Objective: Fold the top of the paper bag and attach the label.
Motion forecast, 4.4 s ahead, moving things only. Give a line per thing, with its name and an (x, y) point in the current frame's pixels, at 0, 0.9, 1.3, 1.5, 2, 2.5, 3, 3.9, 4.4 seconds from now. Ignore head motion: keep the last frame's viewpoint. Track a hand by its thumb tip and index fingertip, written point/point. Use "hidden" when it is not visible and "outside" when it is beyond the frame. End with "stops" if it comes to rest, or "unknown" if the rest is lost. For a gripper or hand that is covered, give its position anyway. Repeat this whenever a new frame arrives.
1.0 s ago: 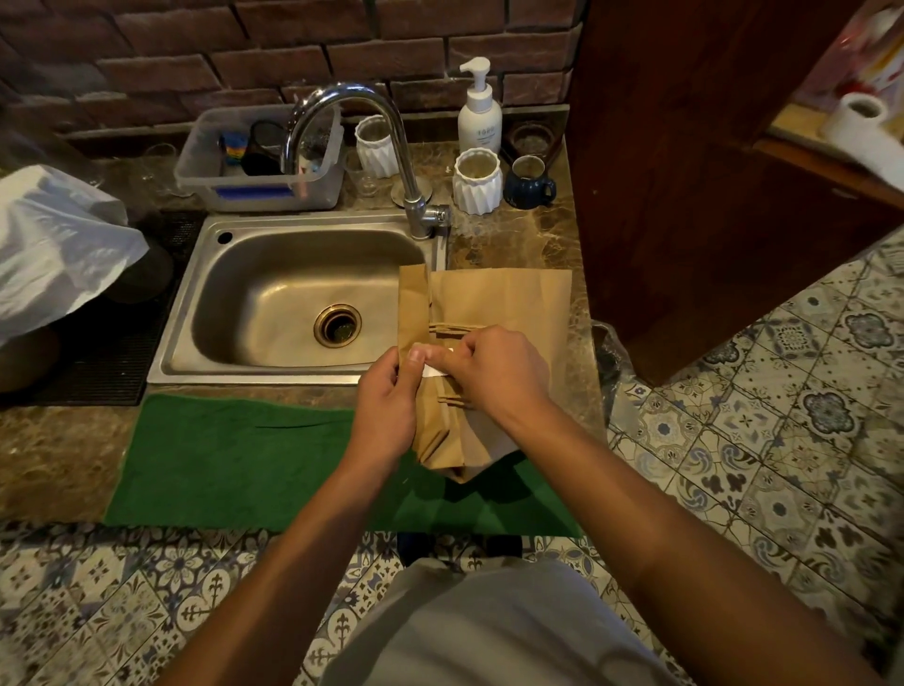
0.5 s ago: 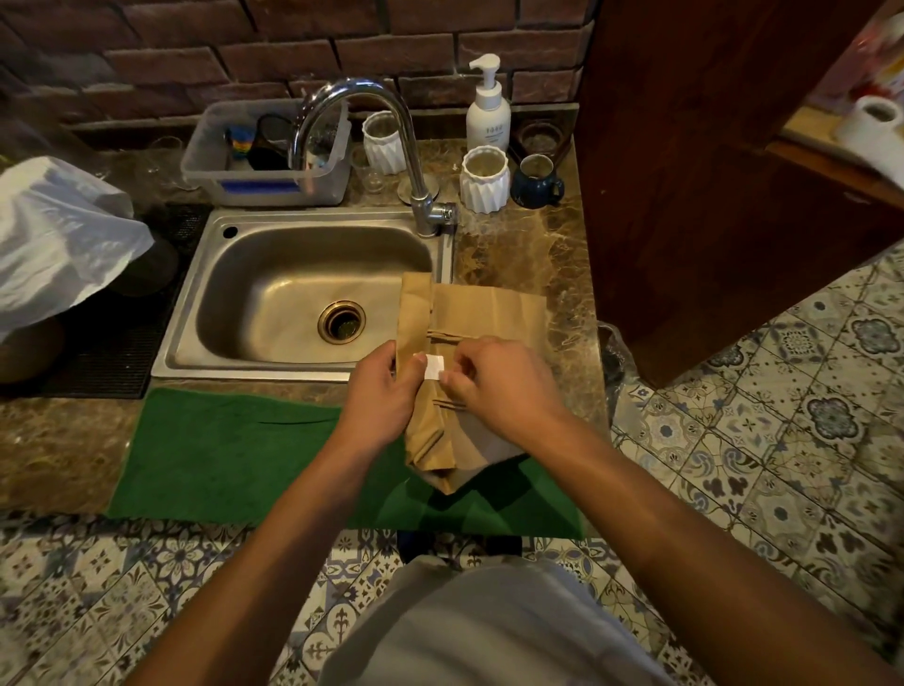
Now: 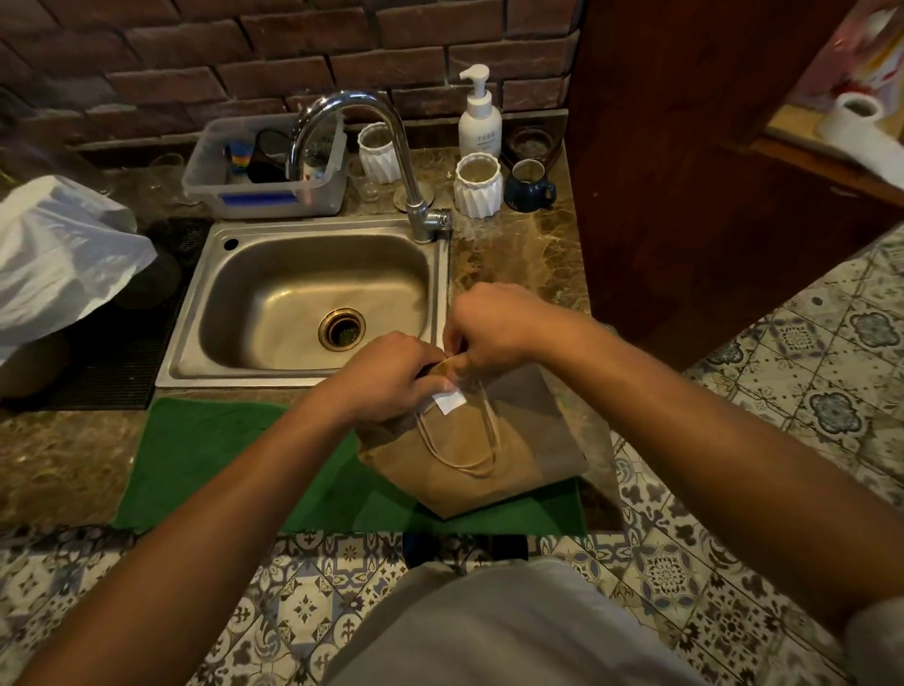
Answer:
white sticker label: (449, 399) (474, 387) (470, 394) (473, 393) (466, 392) stops
left hand: (459, 382)/(433, 388) (476, 392)/(445, 389) (470, 399)/(445, 392) (471, 412)/(445, 402) (463, 386)/(441, 393) (469, 387)/(448, 387) (461, 387)/(446, 392) (463, 404)/(444, 394) (455, 420)/(434, 401)
right hand: (444, 371)/(451, 358) (476, 409)/(500, 379) (475, 412)/(481, 400) (475, 401)/(480, 395) (460, 388)/(482, 384) (466, 405)/(479, 393) (452, 408)/(486, 395) (471, 411)/(482, 393) (471, 411)/(480, 389)

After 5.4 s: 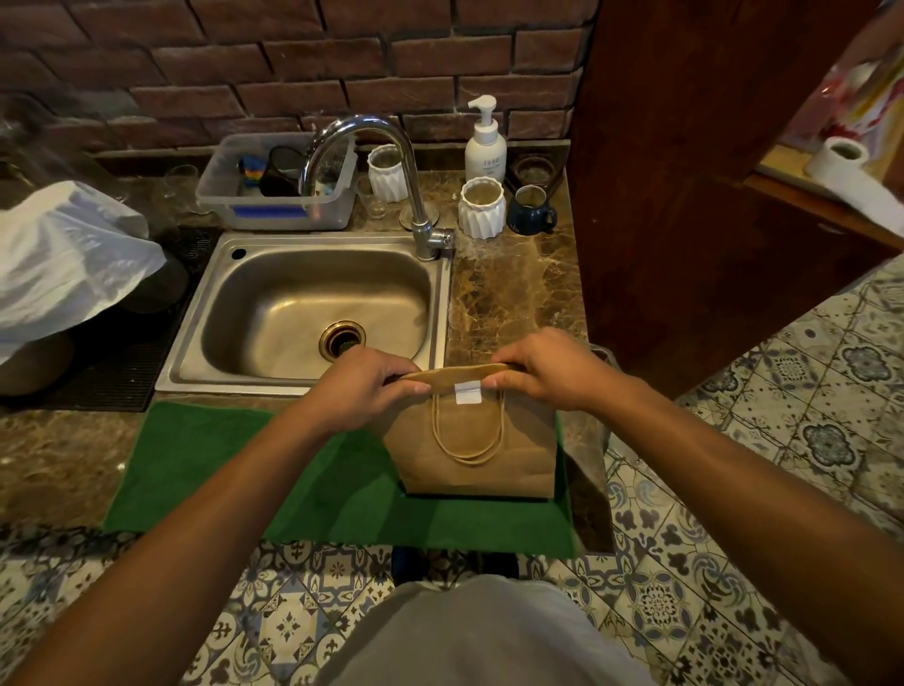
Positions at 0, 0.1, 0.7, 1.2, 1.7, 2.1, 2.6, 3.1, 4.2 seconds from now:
brown paper bag: (472, 433) (463, 430) (469, 423) (513, 438) outside outside hidden hidden hidden
white sticker label: (468, 392) (454, 389) (465, 377) (532, 380) outside outside hidden hidden hidden
left hand: (429, 385)/(424, 394) (418, 384)/(416, 390) (392, 364)/(394, 359) (436, 330)/(443, 326) (709, 515)/(729, 540) outside unknown
right hand: (483, 380)/(492, 386) (500, 374)/(502, 377) (541, 355)/(532, 367) (644, 379)/(643, 354) outside unknown

